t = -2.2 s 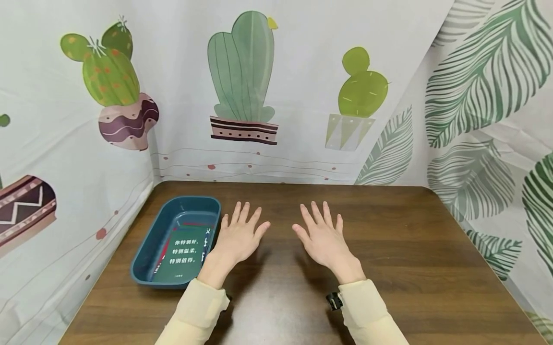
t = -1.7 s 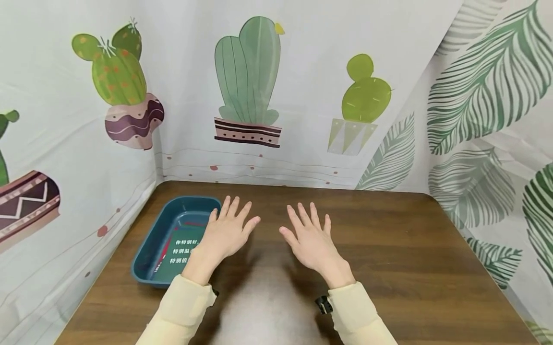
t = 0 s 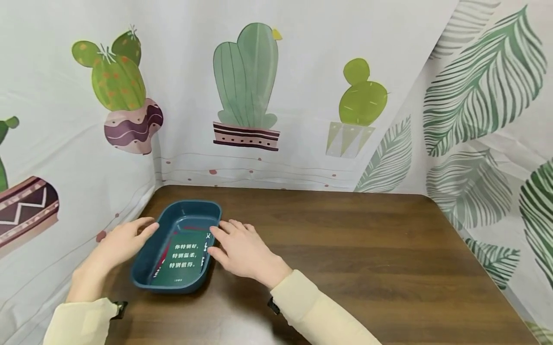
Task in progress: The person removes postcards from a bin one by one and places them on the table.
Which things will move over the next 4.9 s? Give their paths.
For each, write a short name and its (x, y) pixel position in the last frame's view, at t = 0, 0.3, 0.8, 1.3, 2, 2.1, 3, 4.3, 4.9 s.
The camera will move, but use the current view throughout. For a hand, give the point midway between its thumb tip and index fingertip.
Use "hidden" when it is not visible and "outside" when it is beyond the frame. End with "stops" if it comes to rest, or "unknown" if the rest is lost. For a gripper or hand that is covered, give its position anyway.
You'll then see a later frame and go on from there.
green postcard with three lines of white text: (183, 259) (183, 259) (183, 259) (183, 259) (184, 260) (184, 258) (182, 249) (223, 222) (243, 233)
left hand: (154, 220) (152, 226) (152, 232) stops
right hand: (205, 238) (199, 235) (180, 245) (181, 255) (174, 250) (176, 249) (181, 241) (227, 213) (245, 228)

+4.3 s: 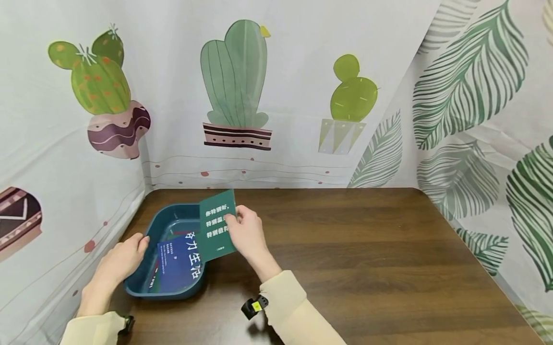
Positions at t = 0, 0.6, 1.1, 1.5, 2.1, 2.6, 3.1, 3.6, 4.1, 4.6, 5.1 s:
green postcard with three lines of white text: (218, 225) (239, 234) (235, 242) (235, 244) (235, 247) (230, 249) stops
right hand: (221, 216) (240, 229) (240, 238) (242, 241) (241, 244) (229, 236) (187, 233) (168, 250) (164, 250) (164, 254) (173, 241)

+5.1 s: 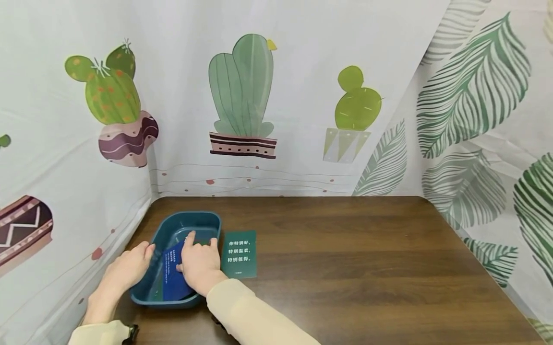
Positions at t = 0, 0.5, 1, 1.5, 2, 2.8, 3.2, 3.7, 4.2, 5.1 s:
blue postcard with white characters: (181, 269) (182, 261) (184, 245) (219, 236) (248, 244) (249, 253) stops
right hand: (179, 249) (180, 248) (183, 234) (227, 232) (255, 241) (255, 247) (255, 248) (254, 249) (253, 248) (204, 236)

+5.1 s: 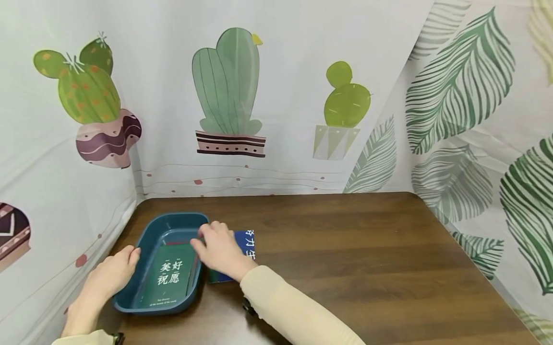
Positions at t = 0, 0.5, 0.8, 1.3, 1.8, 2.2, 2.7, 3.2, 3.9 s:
green postcard with four large white characters: (169, 276) (169, 276) (169, 276) (167, 275) (164, 273) (165, 265) (172, 263) (186, 254) (243, 254)
right hand: (192, 239) (166, 262) (162, 263) (164, 270) (165, 268) (168, 260) (169, 249) (197, 244) (246, 246)

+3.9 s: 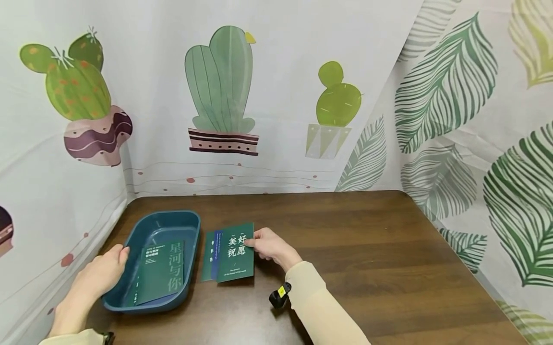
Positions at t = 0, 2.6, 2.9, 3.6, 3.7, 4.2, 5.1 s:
green postcard with outlined characters and small white text: (162, 271) (162, 271) (162, 271) (162, 271) (157, 274) (157, 275) (163, 245)
right hand: (239, 244) (189, 234) (160, 249) (156, 264) (157, 265) (162, 257) (176, 235)

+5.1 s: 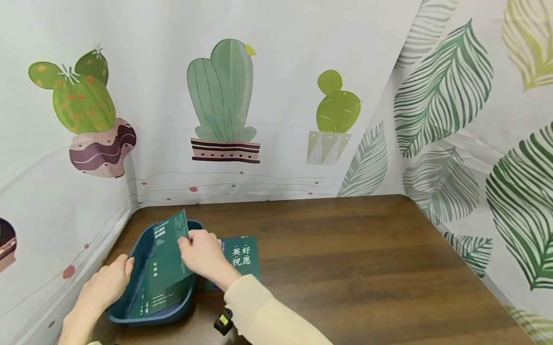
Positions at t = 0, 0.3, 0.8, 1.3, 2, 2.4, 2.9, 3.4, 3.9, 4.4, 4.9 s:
green postcard with outlined characters and small white text: (172, 250) (210, 234) (243, 247) (249, 255) stops
right hand: (180, 244) (216, 232) (244, 242) (249, 249) (249, 252) (249, 254) (252, 255) (256, 256) (256, 256) (241, 243) (192, 239)

